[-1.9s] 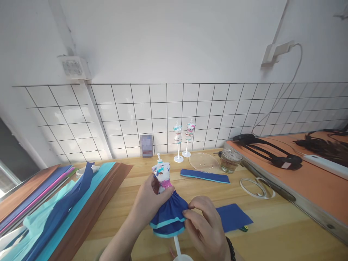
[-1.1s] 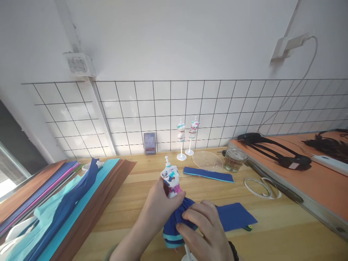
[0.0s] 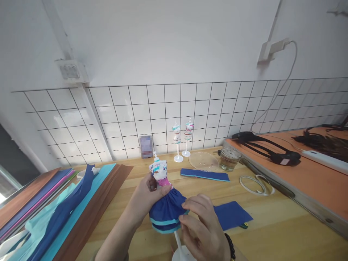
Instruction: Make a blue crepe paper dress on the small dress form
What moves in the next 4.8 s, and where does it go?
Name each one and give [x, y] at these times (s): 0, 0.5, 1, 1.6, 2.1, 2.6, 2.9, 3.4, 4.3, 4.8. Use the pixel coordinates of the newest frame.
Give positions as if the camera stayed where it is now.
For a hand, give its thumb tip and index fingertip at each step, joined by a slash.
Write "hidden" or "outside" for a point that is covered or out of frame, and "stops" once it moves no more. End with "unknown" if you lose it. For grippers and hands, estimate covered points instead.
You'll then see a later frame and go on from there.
small dress form with blue skirt: [167, 203] [168, 202] [183, 220] [183, 221] [194, 197] [197, 192] [192, 198] [183, 212] [179, 207] [180, 207]
left hand: [173, 184]/[168, 181] [174, 187]/[168, 181] [190, 210]/[182, 178] [191, 213]/[182, 180] [186, 208]/[184, 189] [177, 200]/[189, 205] [172, 194]/[179, 190] [182, 201]/[185, 191] [177, 194]/[177, 188] [177, 196]/[180, 186]
right hand: [191, 221]/[180, 219] [193, 225]/[189, 211] [188, 202]/[181, 191] [188, 214]/[179, 195] [198, 184]/[193, 178] [202, 181]/[198, 175] [199, 185]/[196, 176] [189, 206]/[190, 180] [186, 198]/[178, 187] [187, 198]/[180, 184]

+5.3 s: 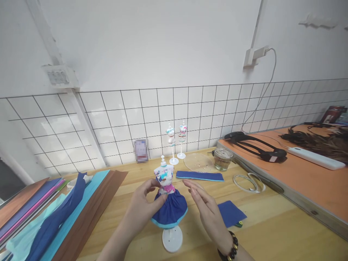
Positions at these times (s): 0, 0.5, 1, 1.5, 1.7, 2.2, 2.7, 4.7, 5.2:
small dress form with blue skirt: [169, 204] [162, 196] [156, 196] [158, 198] [159, 200] [158, 200] [159, 195] stops
blue crepe paper piece with turquoise edge: [229, 214] [229, 214] [229, 214] [218, 215] [215, 213] [218, 225] [203, 257] [184, 220] [180, 216]
left hand: [166, 193]/[167, 189] [160, 189]/[162, 183] [154, 189]/[155, 176] [155, 191]/[159, 178] [156, 194]/[159, 174] [153, 196]/[155, 171] [182, 233]/[175, 206] unknown
right hand: [191, 189]/[183, 182] [184, 194]/[178, 189] [194, 212]/[186, 201] [228, 224]/[213, 217] [224, 214]/[216, 215] [217, 209]/[211, 206] [206, 233]/[200, 227] [200, 223]/[199, 211] [192, 217]/[191, 208]

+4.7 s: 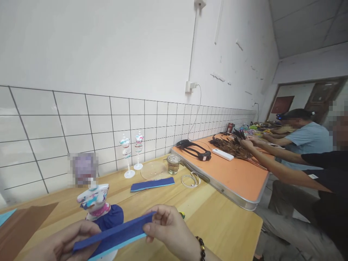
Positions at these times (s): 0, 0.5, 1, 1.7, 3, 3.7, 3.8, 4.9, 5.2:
small dress form with blue skirt: [102, 220] [102, 220] [102, 220] [100, 228] [90, 235] stops
blue crepe paper piece with turquoise edge: [116, 236] [111, 236] [140, 260] outside outside [97, 257] [97, 247] [94, 225] [96, 224]
right hand: [141, 234]/[145, 221] [134, 231]/[137, 222] outside/[138, 260] outside outside [125, 224]/[128, 226] [124, 218]/[128, 215] [122, 200]/[124, 193] [122, 198]/[124, 192]

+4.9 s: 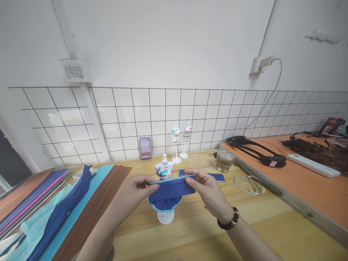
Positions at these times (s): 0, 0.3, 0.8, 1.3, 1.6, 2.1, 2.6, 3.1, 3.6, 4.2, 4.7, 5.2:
blue crepe paper piece with turquoise edge: [172, 188] [173, 188] [172, 187] [172, 187] [172, 187] [171, 187] [172, 186] [172, 186] [172, 187] [172, 187] [162, 217] [166, 222]
left hand: [161, 184]/[160, 190] [161, 183]/[160, 187] [161, 183]/[160, 186] [161, 182]/[161, 185] [161, 182]/[160, 185] [161, 182]/[161, 186] [160, 182]/[159, 184] [160, 180]/[160, 184] [161, 181]/[162, 184] [160, 181]/[160, 184] [163, 193]/[165, 179] [171, 221]/[169, 211]
right hand: [186, 178]/[185, 173] [186, 176]/[184, 172] [185, 176]/[184, 168] [185, 174]/[183, 167] [183, 173]/[182, 166] [184, 175]/[182, 167] [185, 176]/[184, 169] [186, 172]/[184, 173] [185, 171]/[183, 172] [185, 171]/[183, 173] [178, 214]/[175, 192] [188, 195]/[188, 197]

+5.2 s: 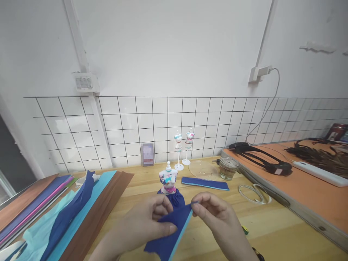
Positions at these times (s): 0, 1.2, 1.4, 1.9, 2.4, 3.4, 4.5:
blue crepe paper piece with turquoise edge: [170, 231] [168, 193] [167, 192] [170, 195] [170, 194] [171, 193] [170, 189]
left hand: [175, 230]/[173, 220] [160, 188]/[163, 201] [163, 197]/[160, 198] [161, 197]/[165, 190] [163, 195]/[167, 187] [161, 197]/[164, 189] [165, 192]/[166, 187]
right hand: [192, 203]/[192, 205] [189, 190]/[194, 207] [187, 190]/[189, 202] [186, 189]/[184, 190] [185, 185]/[185, 190] [187, 185]/[187, 189] [186, 181]/[185, 186]

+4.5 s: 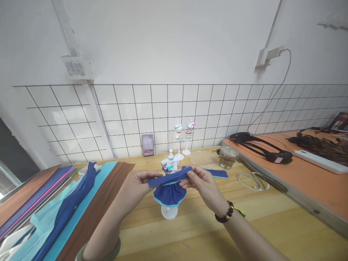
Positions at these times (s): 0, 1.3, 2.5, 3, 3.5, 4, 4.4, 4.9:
left hand: [165, 180]/[166, 175] [161, 169]/[167, 176] [162, 171]/[164, 174] [160, 171]/[162, 175] [158, 185]/[157, 186] [158, 181]/[155, 185] [158, 183]/[157, 185] [160, 178]/[160, 179]
right hand: [186, 169]/[185, 174] [186, 165]/[184, 174] [181, 165]/[181, 174] [185, 166]/[183, 174] [190, 173]/[187, 177] [190, 176]/[186, 182] [185, 181]/[184, 181] [189, 174]/[187, 175]

